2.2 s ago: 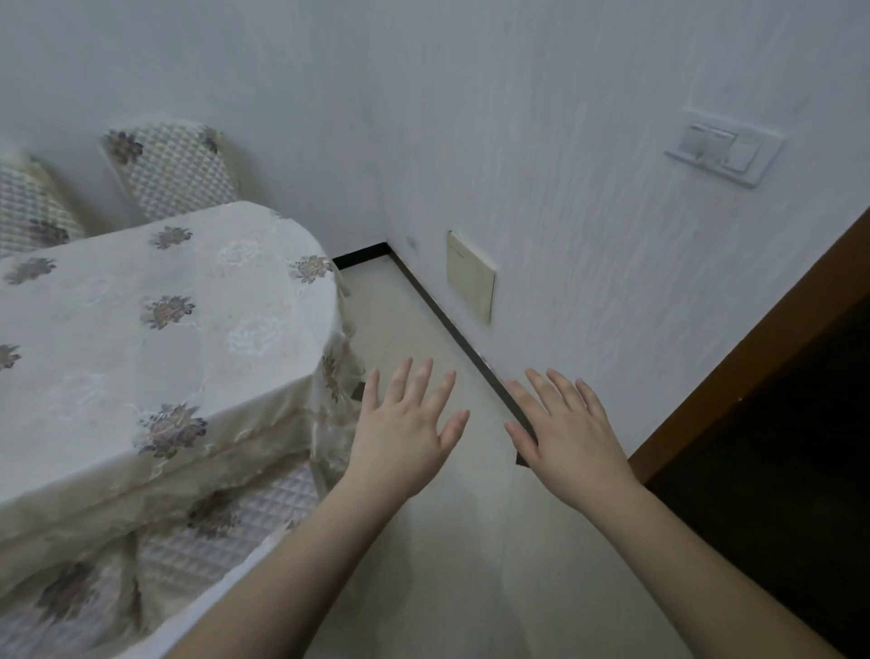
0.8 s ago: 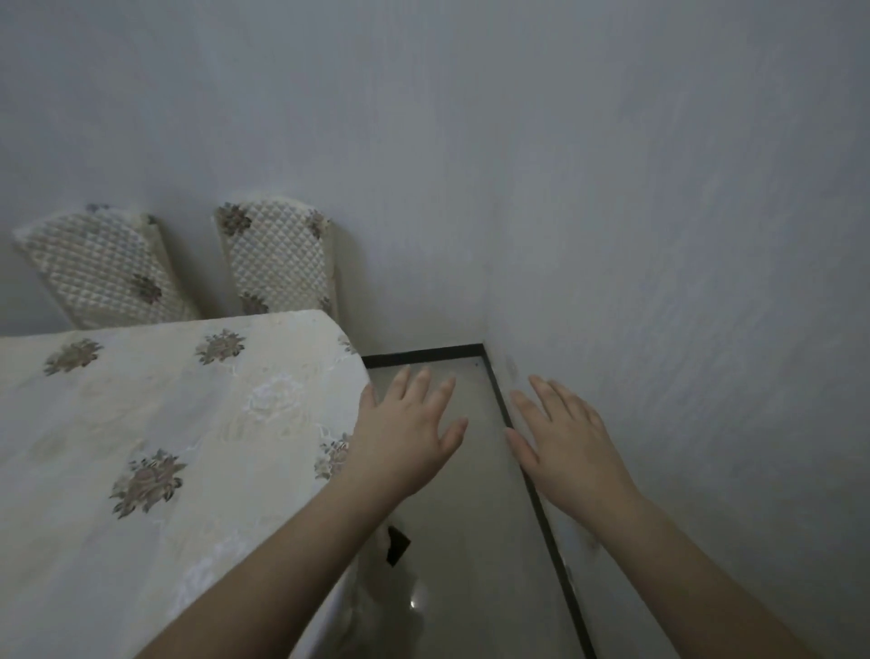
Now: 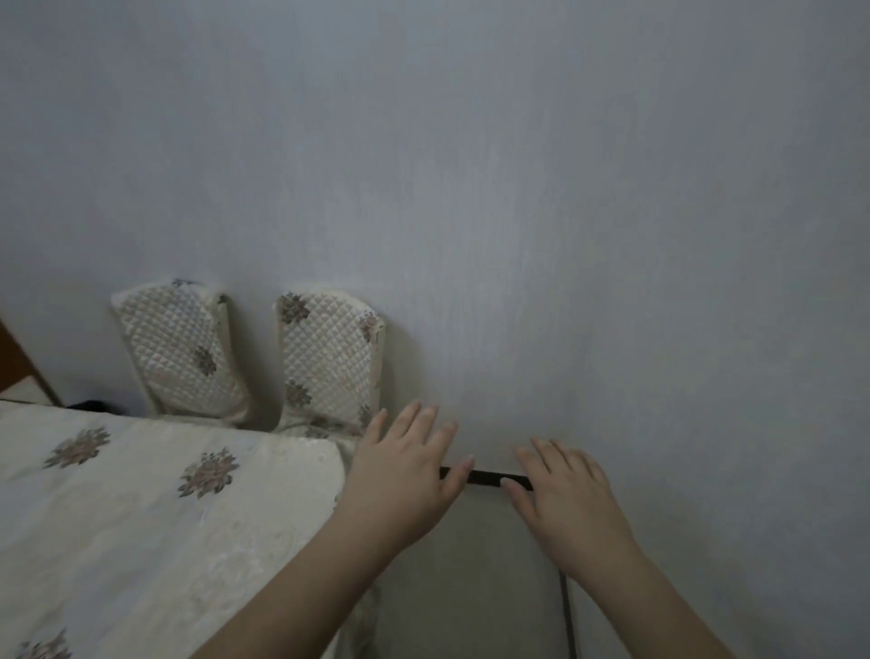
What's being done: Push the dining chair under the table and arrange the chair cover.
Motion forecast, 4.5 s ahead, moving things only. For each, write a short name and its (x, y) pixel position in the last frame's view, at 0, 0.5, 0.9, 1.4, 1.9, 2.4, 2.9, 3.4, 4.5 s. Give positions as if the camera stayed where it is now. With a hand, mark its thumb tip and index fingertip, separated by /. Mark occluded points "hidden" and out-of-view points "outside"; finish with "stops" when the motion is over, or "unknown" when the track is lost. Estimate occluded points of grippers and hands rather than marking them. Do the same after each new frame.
dining chair with quilted floral cover: (330, 374) (330, 374) (330, 374) (330, 374) (330, 374) (330, 374) (336, 355) (327, 355) (301, 369)
left hand: (470, 459)/(450, 428) (438, 357)/(424, 351) (437, 323)/(423, 321) (400, 298)/(384, 297) (356, 293)/(343, 290) (327, 294)/(318, 292) (324, 304)/(318, 290) (306, 299)/(310, 288) (280, 311)/(276, 302)
right hand: (509, 480)/(524, 463) (473, 364)/(485, 362) (464, 330)/(472, 333) (419, 293)/(415, 293) (368, 284)/(366, 274) (342, 296)/(341, 281) (341, 307)/(336, 292) (333, 301)/(323, 293) (304, 312)/(291, 301)

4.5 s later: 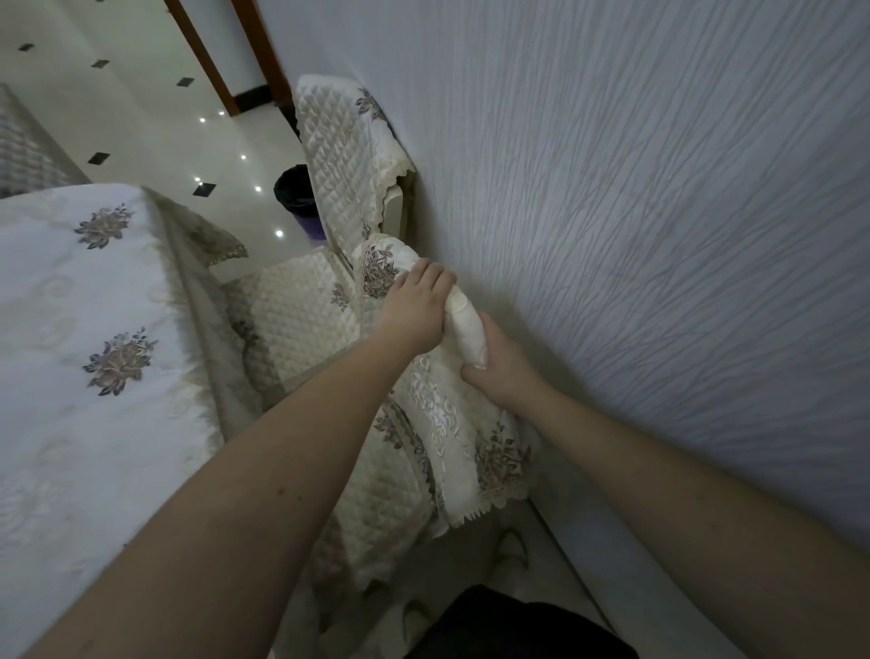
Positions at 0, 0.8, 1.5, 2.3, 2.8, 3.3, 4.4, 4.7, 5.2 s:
dining chair with quilted floral cover: (432, 401) (375, 445) (357, 466) (364, 454) (352, 467) (377, 489) (389, 480) (395, 498) (364, 553)
left hand: (433, 313)/(447, 279) (367, 356)/(377, 320) (347, 361)/(365, 322) (374, 359)/(373, 324) (455, 537)/(397, 492) (486, 576)/(441, 537) (498, 543)/(431, 497) (434, 592)/(400, 561) outside
right hand: (461, 366)/(464, 310) (394, 415)/(396, 355) (377, 436)/(379, 375) (381, 436)/(396, 391) (383, 455)/(398, 444) (428, 483)/(433, 474) (425, 450)/(435, 424) (423, 465)/(451, 407) (317, 646)/(302, 575)

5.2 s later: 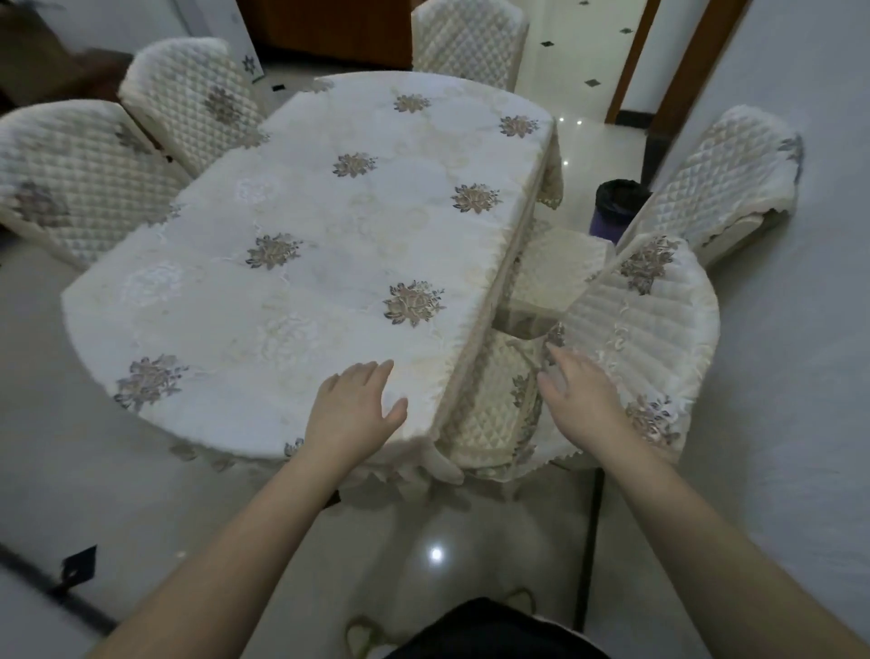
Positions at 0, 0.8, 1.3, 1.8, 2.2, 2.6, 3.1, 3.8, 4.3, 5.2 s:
left hand: (405, 394)/(387, 360) outside outside outside outside outside outside outside (35, 15)/(50, 13) outside
right hand: (540, 372)/(550, 342) (10, 427)/(42, 394) outside outside outside outside outside outside (55, 15)/(78, 18) outside

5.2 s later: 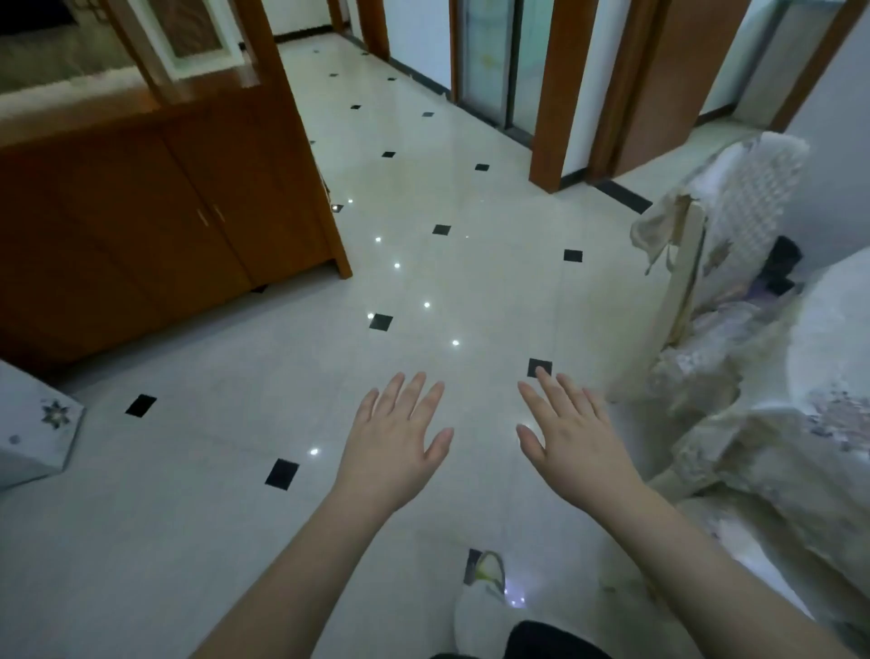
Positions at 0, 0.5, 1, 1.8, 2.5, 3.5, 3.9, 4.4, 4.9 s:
left hand: (448, 426)/(440, 378) (477, 228)/(472, 209) (513, 129)/(517, 120) (622, 50)/(627, 46) (735, 25)/(750, 24) outside outside outside outside
right hand: (523, 427)/(530, 398) (526, 237)/(535, 228) (543, 153)/(555, 155) (655, 67)/(669, 58) (749, 53)/(766, 64) outside outside outside outside

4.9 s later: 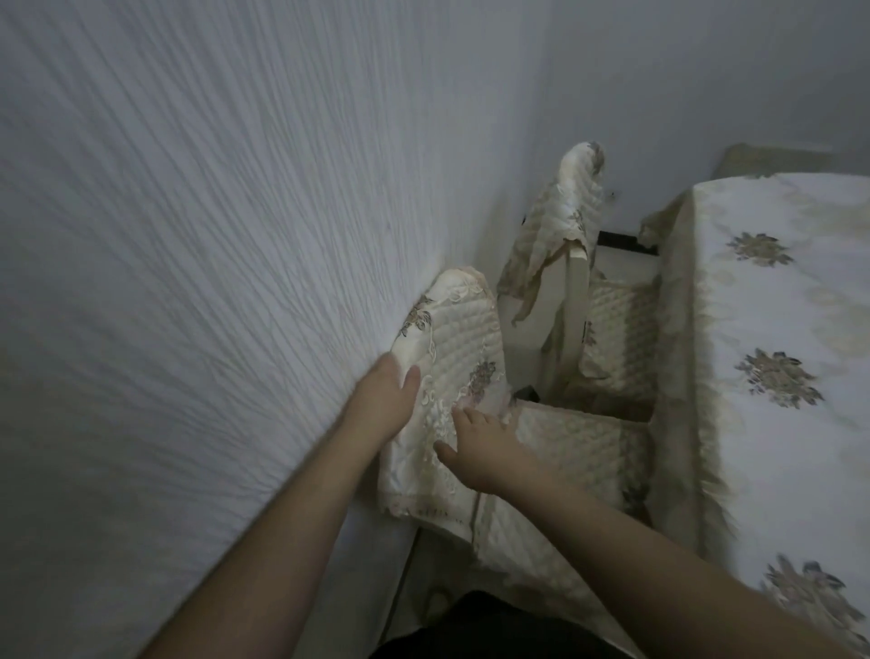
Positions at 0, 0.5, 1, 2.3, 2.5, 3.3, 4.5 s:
dining chair with quilted floral cover: (455, 380) (459, 393) (456, 396) (471, 400) (478, 393) (512, 382) (545, 372)
left hand: (415, 368)/(396, 377) (419, 349)/(401, 360) (422, 380)/(400, 369) (460, 365)/(456, 346) (471, 357)/(470, 338) (510, 334)/(509, 319) (547, 325)/(545, 312)
right hand: (434, 438)/(456, 401) (363, 473)/(422, 421) (382, 480)/(418, 441) (414, 500)/(458, 430) (427, 485)/(468, 421) (467, 453)/(506, 396) (507, 442)/(530, 389)

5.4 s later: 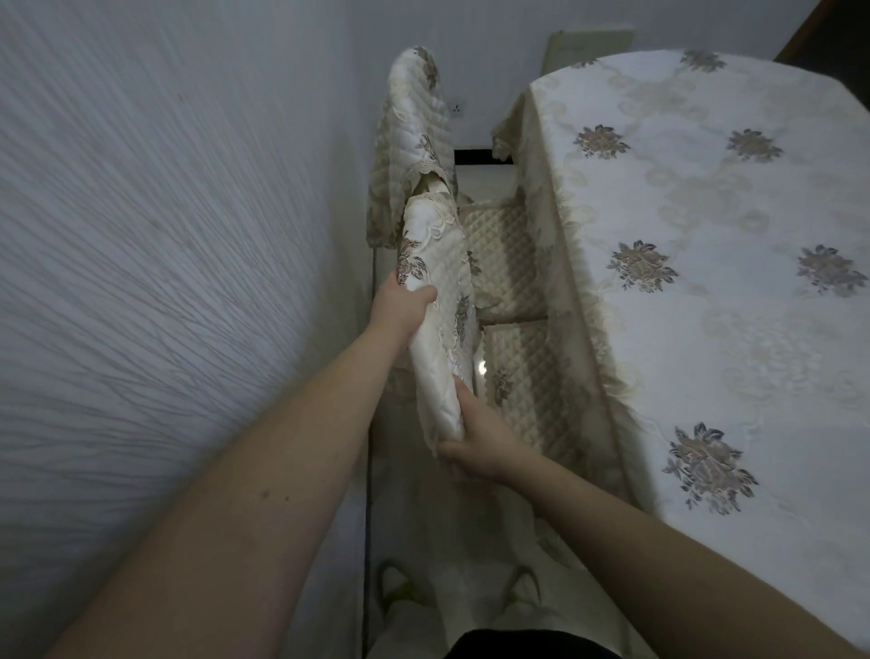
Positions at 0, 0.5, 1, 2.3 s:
dining chair with quilted floral cover: (446, 326) (452, 326) (445, 324) (490, 366)
left hand: (434, 293)/(430, 278) (442, 312)/(402, 295) (437, 309)/(410, 292) (494, 444)/(471, 453)
right hand: (437, 442)/(445, 364) (421, 423)/(445, 367) (428, 419)/(448, 361) (652, 473)/(648, 443)

